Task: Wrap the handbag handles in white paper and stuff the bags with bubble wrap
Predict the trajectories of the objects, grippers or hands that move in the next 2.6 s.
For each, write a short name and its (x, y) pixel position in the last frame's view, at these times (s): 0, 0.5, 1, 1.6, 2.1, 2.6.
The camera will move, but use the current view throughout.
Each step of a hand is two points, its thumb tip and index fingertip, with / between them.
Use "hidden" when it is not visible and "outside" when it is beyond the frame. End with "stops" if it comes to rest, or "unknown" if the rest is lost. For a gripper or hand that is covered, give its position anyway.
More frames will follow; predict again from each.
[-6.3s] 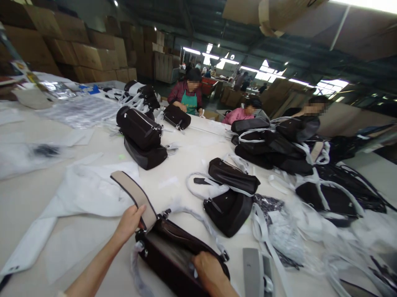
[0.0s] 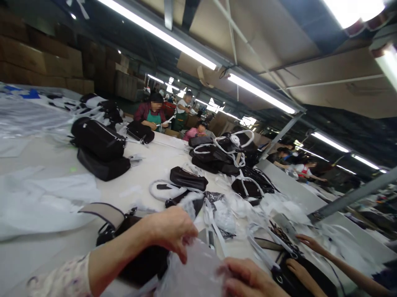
bubble wrap sheet: (192, 272) (198, 259) (191, 272) (167, 264) (156, 260) (151, 255)
left hand: (186, 265)/(185, 248) (154, 213)/(153, 212) (183, 224)/(188, 235) (174, 209)/(187, 204) (163, 211)/(158, 218) (172, 214)/(184, 214)
right hand: (221, 284)/(218, 286) (243, 265)/(244, 273) (226, 263)/(230, 269) (211, 258)/(212, 258) (214, 275)/(214, 274) (210, 256)/(216, 269)

